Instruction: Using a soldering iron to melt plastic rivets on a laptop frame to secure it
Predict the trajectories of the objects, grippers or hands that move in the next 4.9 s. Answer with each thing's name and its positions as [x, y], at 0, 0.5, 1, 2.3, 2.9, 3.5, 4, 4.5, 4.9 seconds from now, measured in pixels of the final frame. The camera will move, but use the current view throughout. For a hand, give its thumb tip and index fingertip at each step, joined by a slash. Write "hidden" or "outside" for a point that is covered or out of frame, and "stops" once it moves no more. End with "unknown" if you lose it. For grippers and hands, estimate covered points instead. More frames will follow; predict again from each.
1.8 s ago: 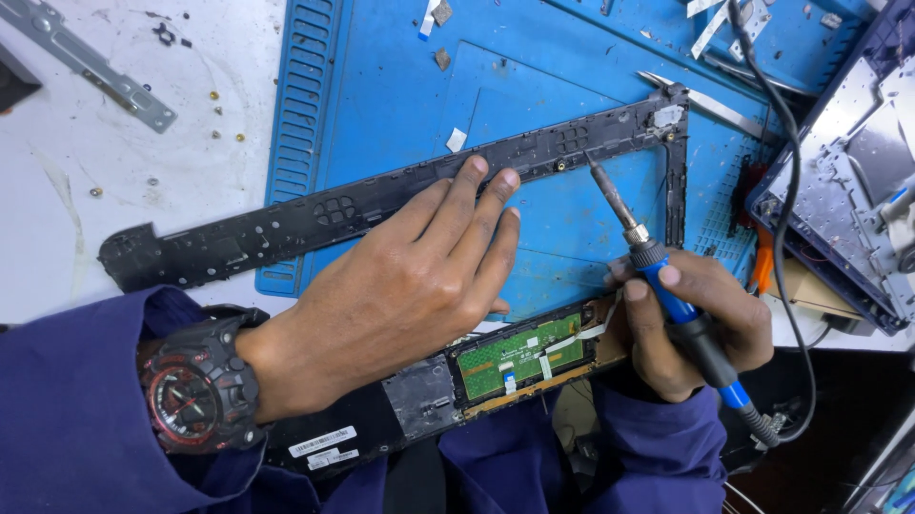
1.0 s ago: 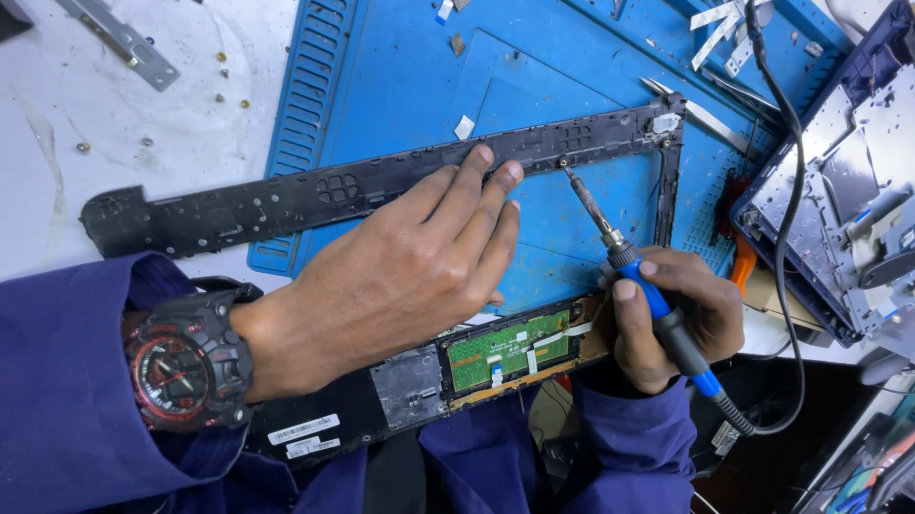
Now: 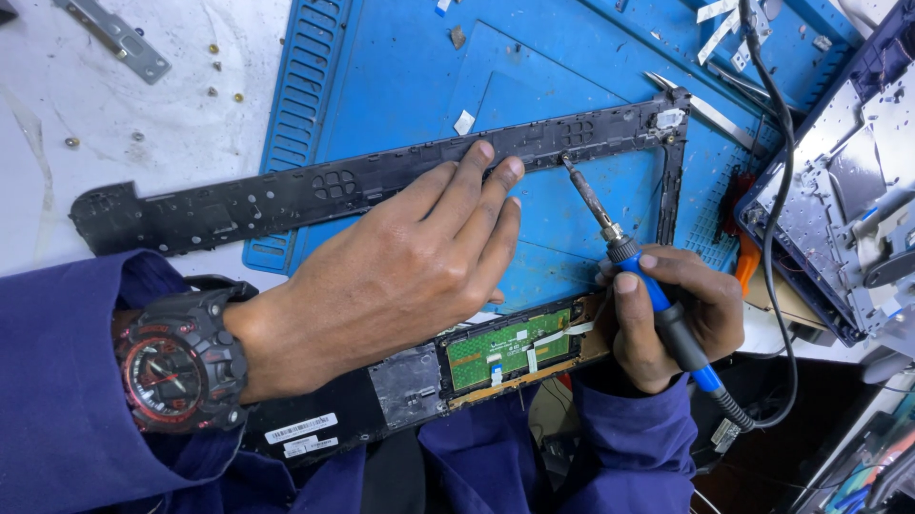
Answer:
left hand: [494, 276]/[508, 193] [495, 274]/[505, 194] [494, 272]/[505, 194] [495, 300]/[506, 203] [496, 288]/[510, 193] [498, 275]/[510, 190] stops

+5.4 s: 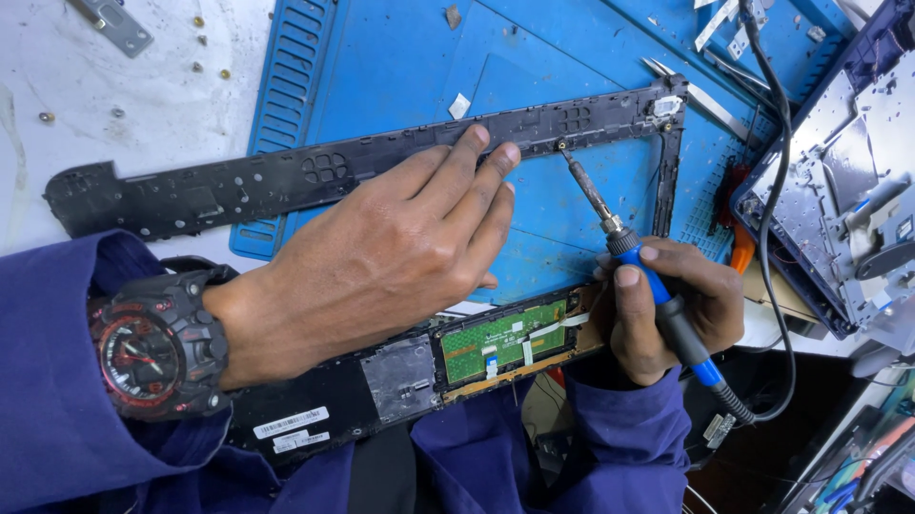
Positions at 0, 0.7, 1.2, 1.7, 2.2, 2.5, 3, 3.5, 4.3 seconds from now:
left hand: [493, 267]/[502, 177] [489, 257]/[501, 177] [487, 251]/[501, 177] stops

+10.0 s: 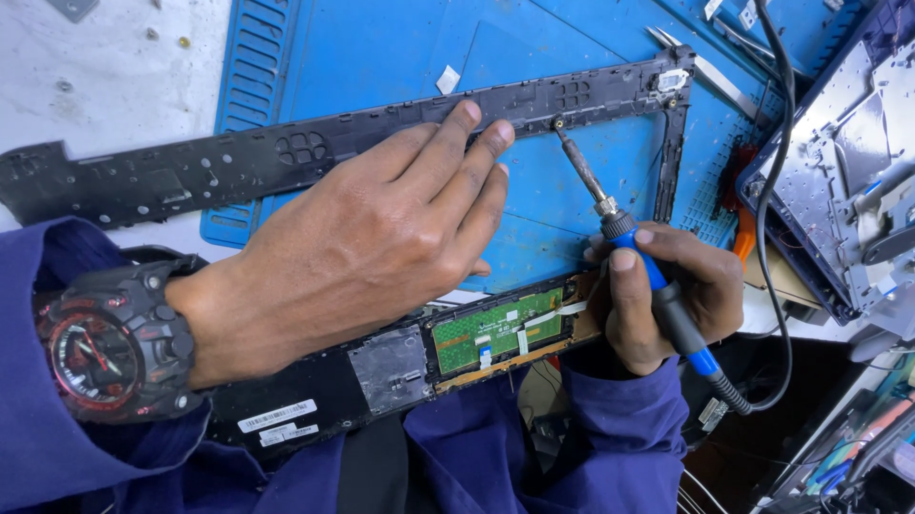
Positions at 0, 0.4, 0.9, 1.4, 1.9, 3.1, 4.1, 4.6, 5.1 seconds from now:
blue and black soldering iron: [640, 263] [642, 260] [639, 263] [652, 262] [642, 259] [646, 265] [671, 282] [759, 327] [761, 344]
black laptop palmrest frame with touchpad board: [392, 237] [391, 238] [391, 237] [390, 237] [392, 238] [390, 238] [399, 241] [422, 251] [414, 251]
left hand: [477, 238]/[496, 157] [475, 234]/[494, 157] [477, 233]/[494, 157] [476, 235]/[494, 156] [482, 249]/[496, 158] [477, 235]/[493, 157] [478, 279]/[493, 171] [475, 286]/[496, 198] [464, 288]/[484, 204]
right hand: [628, 252]/[655, 249] [628, 248]/[655, 245] [624, 253]/[652, 250] [637, 247]/[664, 248] [627, 246]/[653, 243] [631, 250]/[657, 247] [653, 266]/[678, 257] [789, 320]/[745, 284] [708, 310]/[760, 299]

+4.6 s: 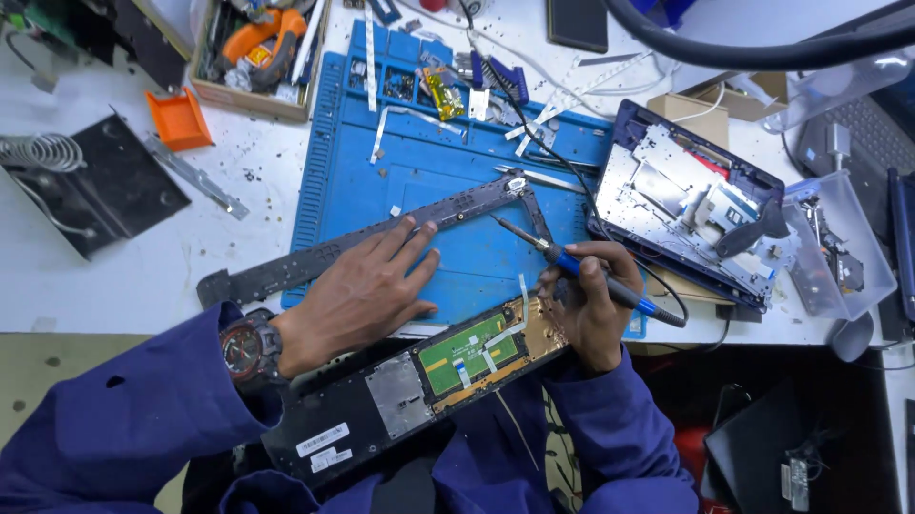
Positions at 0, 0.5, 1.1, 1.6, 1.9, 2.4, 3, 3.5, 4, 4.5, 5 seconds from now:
blue and black soldering iron: [583, 271] [588, 279] [566, 239] [544, 209] [549, 210] [571, 216] [572, 217] [574, 219] [577, 213] [584, 209] [574, 218]
black laptop palmrest frame with touchpad board: [407, 301] [402, 302] [398, 308] [396, 308] [409, 300] [428, 314] [427, 306] [427, 306] [427, 306] [427, 306] [421, 312]
left hand: [438, 307]/[435, 254] [431, 308]/[430, 258] [432, 305]/[425, 251] [435, 298]/[424, 252] [454, 289]/[451, 254] [524, 213]/[522, 199] [521, 220]/[520, 214] [521, 222]/[519, 209] [526, 220]/[523, 203] [530, 234]/[542, 191] [438, 285]/[430, 254]
right hand: [587, 258]/[569, 254] [550, 269]/[571, 255] [530, 229]/[539, 220] [545, 198]/[532, 198] [537, 197]/[531, 206] [541, 199]/[538, 214] [538, 200]/[536, 215] [539, 201]/[537, 220] [541, 198]/[539, 216] [562, 196]/[553, 210] [558, 204]/[553, 213]

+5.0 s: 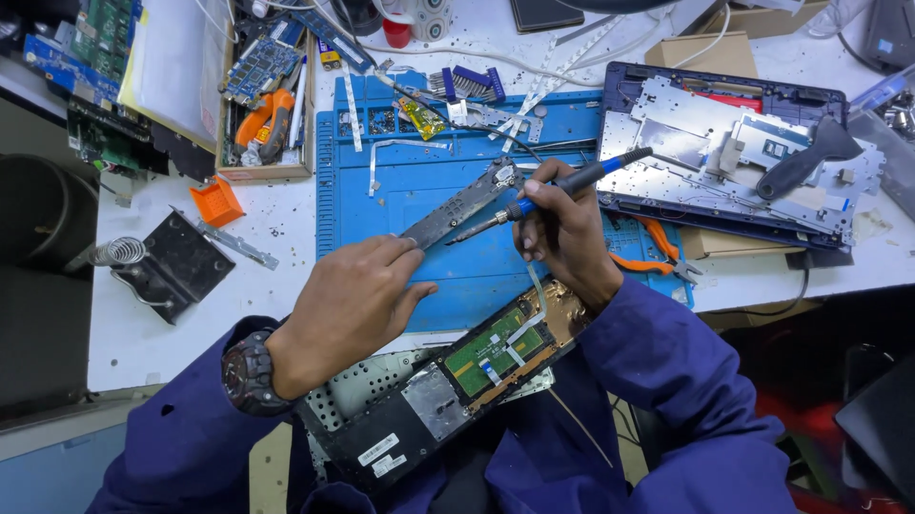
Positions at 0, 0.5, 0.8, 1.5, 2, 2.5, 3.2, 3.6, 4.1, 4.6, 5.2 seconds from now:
blue and black soldering iron: [550, 193] [546, 204] [539, 208] [552, 196] [496, 178] [484, 182] [482, 187] [479, 193] stops
black laptop palmrest frame with touchpad board: [425, 314] [423, 310] [423, 311] [407, 320] [397, 315] stops
left hand: [431, 286]/[422, 258] [439, 308]/[423, 259] [440, 319]/[422, 258] [417, 289]/[421, 253] [413, 281]/[412, 244] stops
right hand: [530, 182]/[530, 192] [524, 201]/[522, 202] [522, 210]/[524, 205] [530, 198]/[557, 179] [472, 175]/[497, 177] [460, 178]/[490, 179] [460, 185]/[485, 176] [459, 187]/[478, 178] [458, 189]/[482, 185] stops

